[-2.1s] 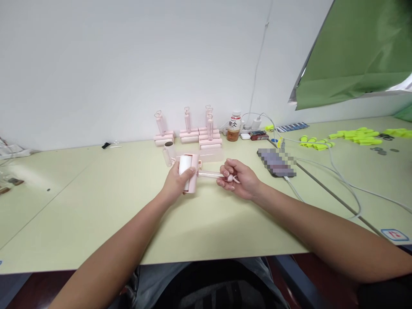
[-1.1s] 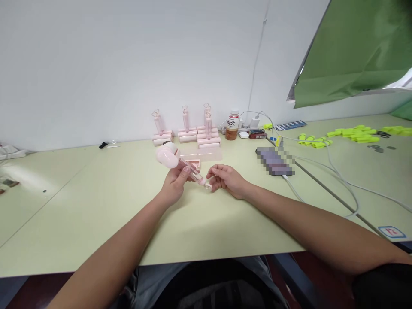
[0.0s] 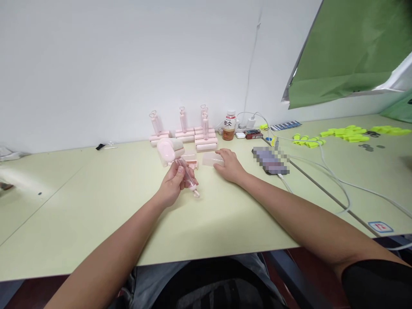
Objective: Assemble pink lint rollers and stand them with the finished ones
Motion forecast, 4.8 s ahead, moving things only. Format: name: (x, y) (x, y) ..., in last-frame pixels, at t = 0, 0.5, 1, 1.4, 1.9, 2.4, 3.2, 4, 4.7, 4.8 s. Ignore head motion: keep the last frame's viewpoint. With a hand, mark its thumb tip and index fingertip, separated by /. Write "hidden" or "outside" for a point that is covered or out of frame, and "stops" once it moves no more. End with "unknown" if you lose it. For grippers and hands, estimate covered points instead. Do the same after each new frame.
pink lint roller: (175, 160) (178, 155) (203, 168) (204, 173) (204, 174) (203, 173) (192, 140) (184, 138) stops
translucent pink roller cover: (212, 159) (212, 160) (225, 147) (216, 157) (212, 164) (209, 164) (196, 148) (186, 145) stops
white adhesive roll: (162, 156) (162, 156) (162, 156) (162, 156) (162, 156) (162, 156) (162, 156) (162, 156) (167, 150) (169, 136)
left hand: (185, 166)/(188, 168) (183, 166)/(190, 165) (199, 177)/(194, 182) (200, 179)/(196, 185) (202, 182)/(197, 185) (200, 178)/(200, 184) (185, 120)/(180, 120) (184, 123)/(180, 121) (169, 145)/(164, 139) (171, 137)/(165, 132)
right hand: (216, 164)/(214, 153) (216, 166)/(215, 155) (228, 151)/(225, 144) (222, 160)/(219, 151) (217, 170)/(209, 155) (211, 169)/(206, 159) (223, 156)/(215, 161) (210, 167)/(209, 164) stops

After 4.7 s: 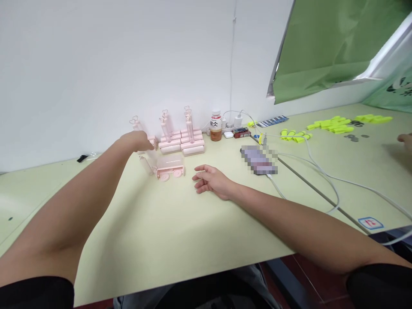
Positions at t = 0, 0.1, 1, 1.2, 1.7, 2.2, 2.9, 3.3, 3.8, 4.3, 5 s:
white adhesive roll: (150, 158) (150, 144) (202, 168) (203, 169) (198, 180) (197, 186) (196, 186) (201, 187) (202, 186) (203, 188) (198, 179)
round pink end cap: (178, 173) (178, 173) (178, 173) (182, 183) (179, 175) (186, 175) (189, 172) (195, 173) (198, 170) (199, 171) (206, 164)
left hand: (154, 152)/(147, 146) (155, 144)/(147, 139) (187, 195)/(183, 185) (182, 190)/(182, 185) (179, 174)/(184, 170) (185, 175)/(182, 177) (175, 174)/(181, 162) (172, 174)/(179, 167) (171, 188)/(172, 183) (163, 166)/(170, 168) (171, 170)/(169, 172)
right hand: (196, 174)/(196, 170) (196, 174)/(196, 171) (202, 163)/(200, 167) (202, 163)/(202, 167) (192, 182)/(195, 178) (190, 192)/(191, 184) (190, 187)/(193, 184) (191, 185)/(195, 183) (192, 178)/(194, 178) (194, 175)/(196, 179) (199, 168)/(201, 167)

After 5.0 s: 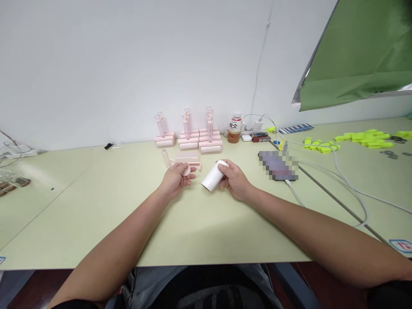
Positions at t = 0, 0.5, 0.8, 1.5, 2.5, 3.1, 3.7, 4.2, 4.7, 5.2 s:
white adhesive roll: (215, 175) (208, 176) (206, 179) (202, 190) (211, 176) (218, 167) (215, 172) (209, 178) (209, 180) (209, 182)
round pink end cap: (186, 171) (190, 175) (189, 179) (186, 191) (195, 174) (205, 163) (203, 180) (199, 188) (201, 193) hidden
pink roller frame: (192, 166) (192, 166) (192, 166) (192, 166) (192, 166) (192, 165) (192, 178) (195, 172) (199, 172) (200, 172)
left hand: (189, 164)/(187, 166) (187, 161)/(192, 164) (180, 158)/(192, 167) (182, 157)/(198, 172) (172, 157)/(179, 153) (191, 173)/(195, 161) (192, 188)/(190, 185) (195, 169)/(196, 173) (198, 169)/(201, 173) (199, 167)/(202, 174)
right hand: (217, 165)/(218, 165) (209, 176)/(212, 171) (207, 183)/(210, 177) (205, 196)/(204, 187) (214, 177)/(214, 170) (224, 166)/(225, 162) (218, 166)/(221, 164) (213, 169)/(215, 169) (212, 170)/(214, 171) (218, 166)/(210, 165)

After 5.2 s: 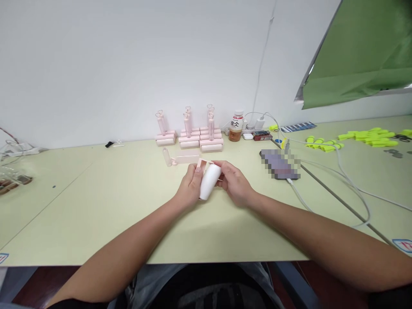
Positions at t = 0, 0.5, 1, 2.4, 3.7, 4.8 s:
white adhesive roll: (210, 181) (215, 183) (214, 198) (210, 193) (216, 174) (220, 170)
pink roller frame: (202, 171) (206, 175) (205, 194) (202, 190) (208, 176) (212, 173)
clear tube handle: (167, 157) (167, 157) (167, 157) (167, 157) (165, 155) (199, 177)
left hand: (201, 166)/(203, 173) (209, 177)/(211, 167) (214, 193)/(220, 176) (215, 187)/(213, 172) (171, 157)/(163, 150) (205, 181)/(203, 175)
right hand: (219, 164)/(212, 164) (220, 165)/(201, 176) (210, 175)/(200, 197) (211, 175)/(199, 194) (210, 177)/(209, 176) (214, 174)/(212, 170)

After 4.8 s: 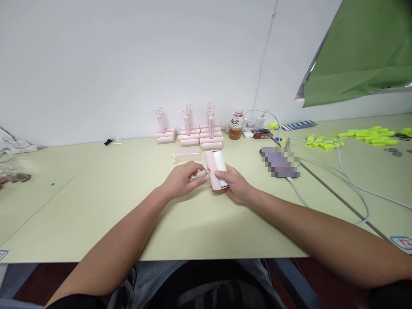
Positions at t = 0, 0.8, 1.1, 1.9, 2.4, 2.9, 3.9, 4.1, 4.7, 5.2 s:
white adhesive roll: (220, 168) (217, 175) (219, 169) (218, 152) (197, 169) (194, 173) (258, 157) (257, 156) (265, 160) (260, 165)
pink roller frame: (212, 171) (210, 177) (211, 175) (220, 161) (205, 174) (201, 177) (248, 162) (248, 161) (254, 164) (249, 168)
clear tube handle: (198, 175) (200, 180) (202, 177) (213, 182) (214, 178) (212, 181) (224, 172) (224, 173) (230, 173) (229, 176)
pink handle cap with hanging loop: (174, 160) (174, 160) (174, 160) (174, 160) (172, 161) (186, 161) (207, 177) (208, 180) (210, 181) (209, 185)
left hand: (205, 179)/(203, 173) (198, 184)/(200, 183) (211, 183)/(205, 172) (184, 163)/(184, 158) (173, 163)/(172, 164) (187, 155)/(182, 161) (213, 179)/(209, 181) (214, 180)/(207, 191) (218, 181)/(208, 193) (216, 187)/(209, 198)
right hand: (214, 172)/(212, 168) (207, 183)/(211, 174) (228, 160)/(210, 169) (214, 169)/(215, 171) (207, 182)/(209, 178) (207, 185)/(207, 179) (226, 160)/(222, 169) (223, 163)/(217, 171) (221, 168)/(216, 175) (217, 172)/(211, 179)

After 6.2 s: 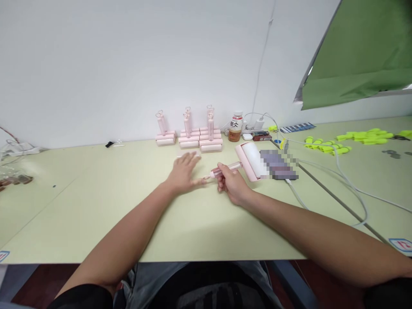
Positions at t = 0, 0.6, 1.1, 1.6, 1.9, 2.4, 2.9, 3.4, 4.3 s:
white adhesive roll: (255, 160) (206, 159) (193, 173) (194, 171) (195, 171) (195, 170) hidden hidden hidden
pink roller frame: (246, 163) (210, 165) (200, 178) (200, 176) (201, 176) (201, 174) (202, 174) (210, 166) (189, 148)
clear tube handle: (225, 170) (220, 184) (216, 191) (217, 191) (217, 191) (217, 188) (217, 189) (217, 183) (187, 134)
pink handle cap with hanging loop: (209, 176) (230, 200) (232, 203) (231, 203) (233, 203) (232, 200) (231, 201) (226, 200) (186, 123)
translucent pink roller cover: (189, 155) (185, 158) (186, 163) (189, 164) (190, 164) (192, 165) (197, 166) (209, 159) (191, 150)
left hand: (207, 180)/(203, 159) (185, 163)/(182, 154) (187, 165)/(190, 157) (188, 167)/(191, 158) (189, 168)/(193, 160) (189, 164)/(192, 158) (195, 167)/(199, 161) (223, 198)/(228, 196) (189, 129)/(188, 126)
right hand: (217, 163)/(215, 171) (209, 176)/(209, 178) (204, 181)/(208, 192) (205, 181)/(207, 189) (205, 181)/(207, 189) (206, 179)/(204, 185) (205, 178)/(204, 184) (211, 170)/(210, 179) (207, 174)/(204, 179)

